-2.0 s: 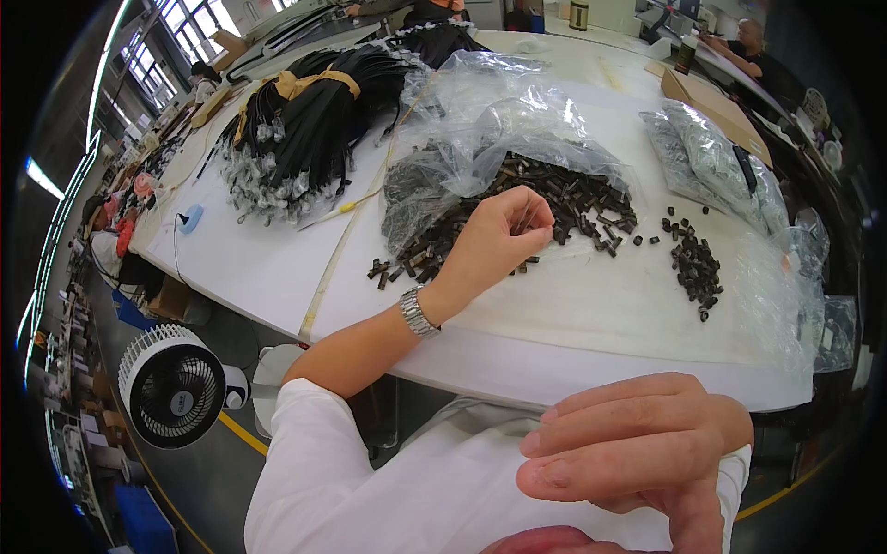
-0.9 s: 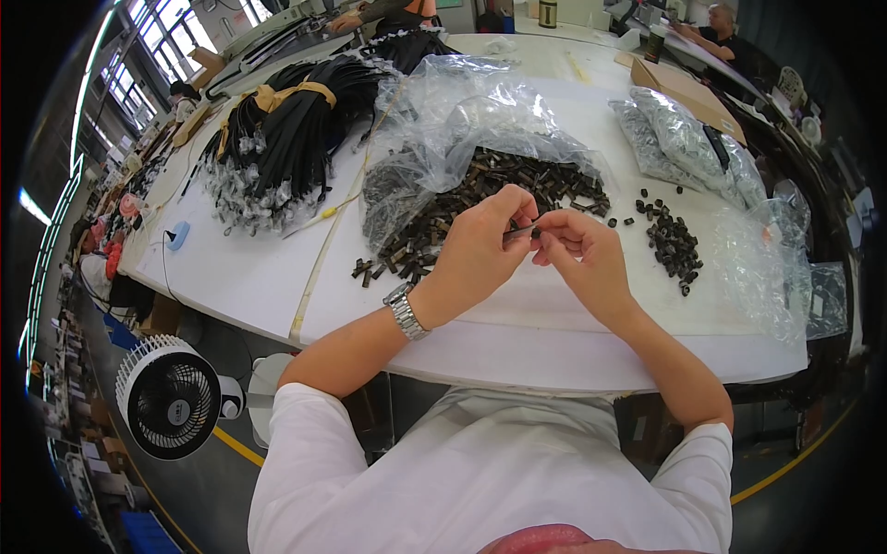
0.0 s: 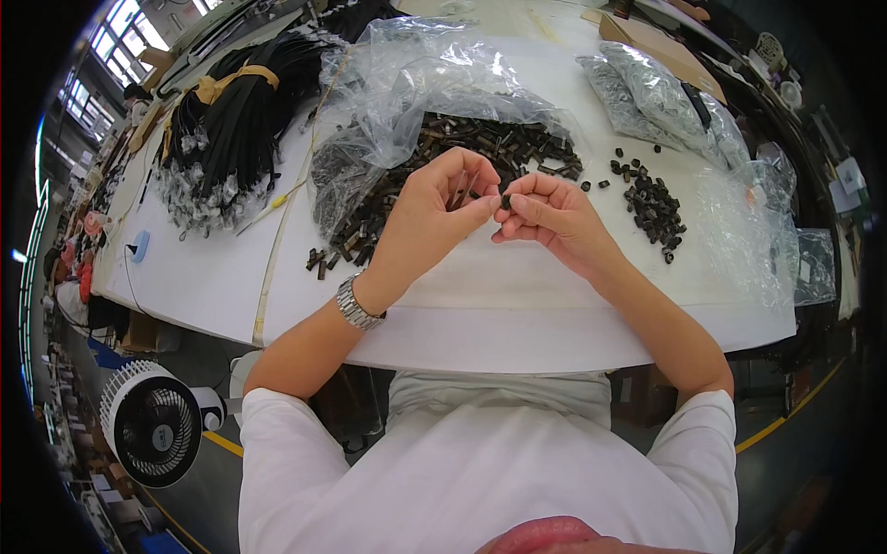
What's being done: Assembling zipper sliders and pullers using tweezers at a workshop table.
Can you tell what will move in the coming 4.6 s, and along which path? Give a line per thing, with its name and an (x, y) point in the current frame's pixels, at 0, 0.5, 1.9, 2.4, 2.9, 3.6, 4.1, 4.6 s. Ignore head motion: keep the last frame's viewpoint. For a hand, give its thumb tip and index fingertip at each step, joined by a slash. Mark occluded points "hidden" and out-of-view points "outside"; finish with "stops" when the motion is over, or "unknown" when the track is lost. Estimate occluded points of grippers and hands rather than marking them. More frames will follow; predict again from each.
metal tweezers with yellow end: (466, 191) (471, 212) (486, 191) (495, 212) (496, 213) (497, 215) (501, 221) (506, 219)
small black zipper piece: (504, 202) (505, 211) (521, 194) (513, 206) (507, 211) (507, 220) (511, 217) (517, 212)
left hand: (494, 201)/(493, 181) (494, 216)/(497, 193) (481, 203)/(491, 190) (493, 216)/(494, 221) (496, 218)/(491, 240) (498, 212)/(490, 243) (499, 224)/(494, 237) (502, 226)/(499, 248)
right hand: (523, 195)/(509, 196) (519, 208)/(513, 206) (537, 191)/(520, 186) (525, 204)/(509, 197) (520, 211)/(499, 209) (517, 231)/(505, 210) (521, 223)/(511, 213) (536, 204)/(522, 210)

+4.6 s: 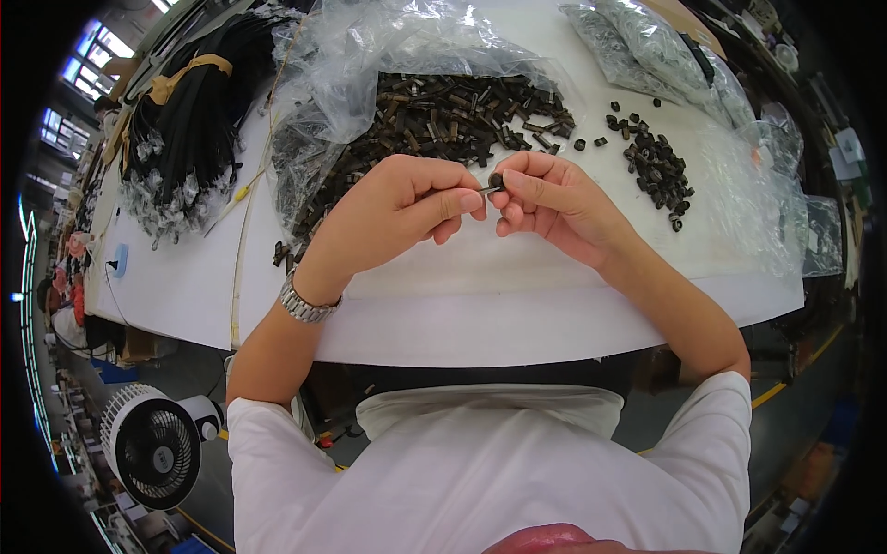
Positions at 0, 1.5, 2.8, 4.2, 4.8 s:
metal tweezers with yellow end: (484, 191) (488, 188) (449, 135) (469, 145) (469, 146)
small black zipper piece: hidden hidden (536, 130) (491, 167) (489, 171)
left hand: (479, 200)/(478, 225) (462, 194)/(477, 182) (452, 142)/(453, 161) (485, 156)/(479, 162) (487, 174)/(479, 176)
right hand: (518, 170)/(503, 178) (495, 197)/(489, 186) (545, 135)/(556, 122) (502, 153)/(500, 160) (495, 160)/(494, 161)

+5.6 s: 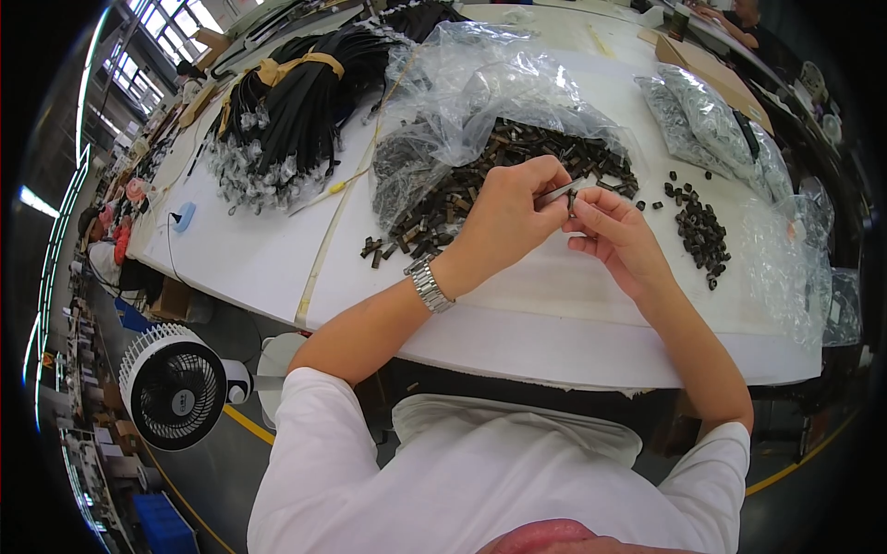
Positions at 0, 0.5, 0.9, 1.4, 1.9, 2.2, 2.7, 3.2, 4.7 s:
metal tweezers with yellow end: (557, 194) (566, 214) (553, 217) (550, 207) (554, 208) (551, 216) (565, 221) (536, 202) (543, 211)
small black zipper piece: (571, 204) (569, 209) (573, 222) (584, 232) (587, 235) (587, 239) (577, 243) (583, 209) (578, 221)
left hand: (566, 196)/(556, 192) (561, 206)/(563, 199) (565, 217)/(566, 206) (574, 232)/(569, 226) (579, 232)/(574, 227) (583, 243)/(575, 237) (570, 248)/(559, 240) (576, 211)/(572, 208) (566, 218)/(561, 212)
right hand: (581, 199)/(572, 203) (587, 193)/(573, 200) (585, 213)/(575, 216) (597, 227)/(585, 229) (599, 231)/(594, 235) (591, 238)/(596, 240) (580, 245)/(586, 247) (590, 219)/(594, 214) (586, 214)/(582, 218)

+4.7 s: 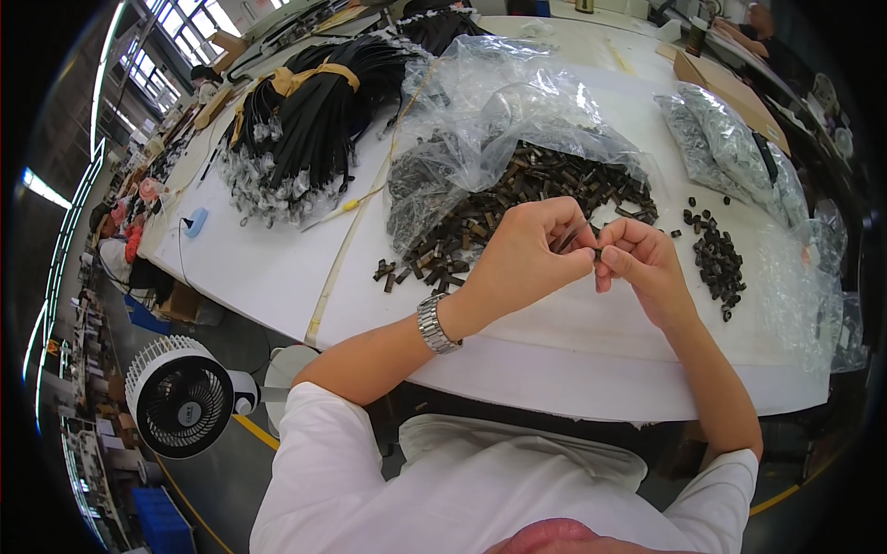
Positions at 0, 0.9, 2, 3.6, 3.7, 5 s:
metal tweezers with yellow end: (563, 242) (531, 234) (583, 245) (470, 262) (469, 262) (618, 253)
small black zipper piece: (597, 253) (592, 252) (603, 242) (592, 255) (592, 258) (624, 255)
left hand: (586, 251)/(581, 244) (585, 248)/(580, 245) (576, 251)/(579, 237) (569, 260)/(573, 260) (569, 261)/(571, 261) (607, 259)/(594, 263)
right hand: (606, 247)/(601, 250) (600, 254)/(593, 254) (601, 256)/(608, 247) (603, 260)/(596, 248) (604, 261)/(595, 249) (623, 259)/(627, 263)

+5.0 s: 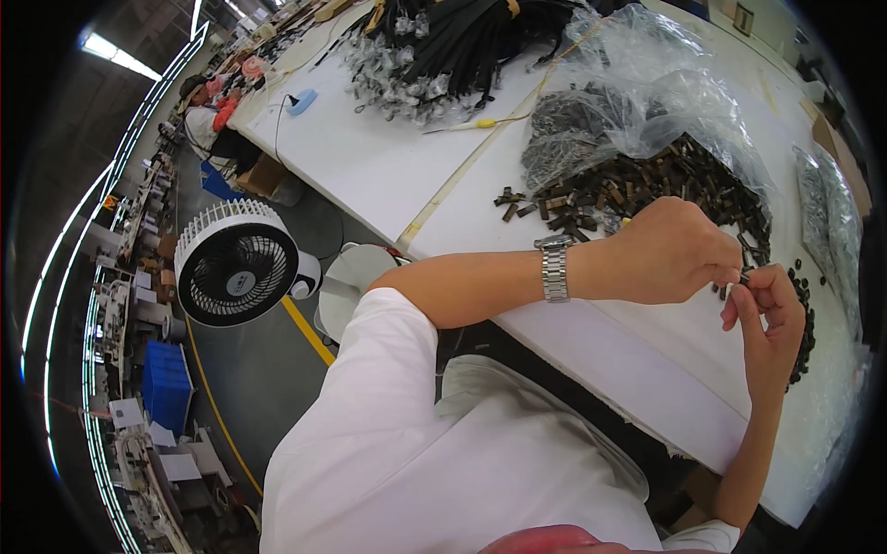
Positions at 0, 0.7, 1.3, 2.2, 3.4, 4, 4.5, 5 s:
metal tweezers with yellow end: (739, 274) (719, 258) (713, 246) (702, 228) (697, 243) (702, 243) (704, 250) (716, 290)
small black zipper piece: (744, 278) (782, 313) (780, 323) (775, 338) stops
small black zipper piece: hidden (735, 289) (731, 287) (742, 263) (721, 261) (729, 255) (725, 264) (723, 271)
left hand: (728, 276)/(715, 273) (723, 256)/(706, 279) (723, 238)/(712, 264) (714, 248)/(707, 259) (696, 258)/(686, 248) (709, 252)/(704, 244) (704, 257)/(701, 248) (706, 280)/(704, 271)
right hand: (738, 282)/(739, 288) (775, 319)/(772, 326) (723, 287)/(733, 288) (729, 250)/(720, 237) (713, 256)/(706, 264) (720, 260)/(711, 261) (723, 264)/(713, 262) (736, 268)/(719, 267)

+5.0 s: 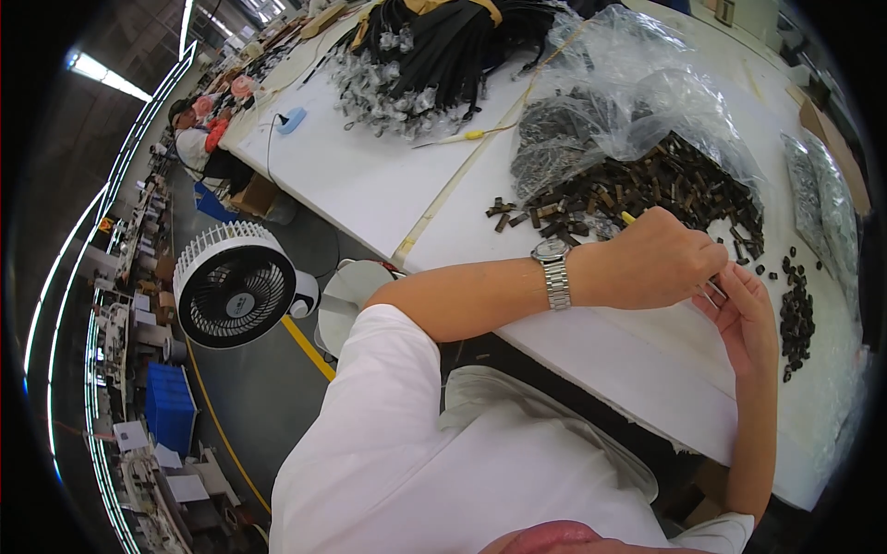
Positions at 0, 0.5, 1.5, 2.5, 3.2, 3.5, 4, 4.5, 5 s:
metal tweezers with yellow end: (707, 284) (707, 275) (706, 228) (711, 254) (662, 229) (672, 221) (670, 215) (676, 211) (698, 240)
small black zipper piece: (707, 265) (714, 270) (725, 265) hidden (709, 254) (708, 240) (702, 243) (719, 239) (713, 240)
left hand: (697, 274)/(694, 266) (707, 264)/(697, 255) (716, 260)/(707, 260) (689, 282)/(684, 271) (707, 251)/(711, 246) (696, 238)/(699, 225) (694, 239)/(692, 234) (692, 228)/(695, 217) (689, 247)/(704, 228)
right hand: (726, 260)/(708, 261) (727, 263)/(712, 260) (734, 263)/(723, 264) (706, 280)/(704, 280) (716, 265)/(720, 243) (721, 249)/(714, 237) (715, 251)/(701, 246) (730, 246)/(718, 245) (715, 253)/(717, 248)

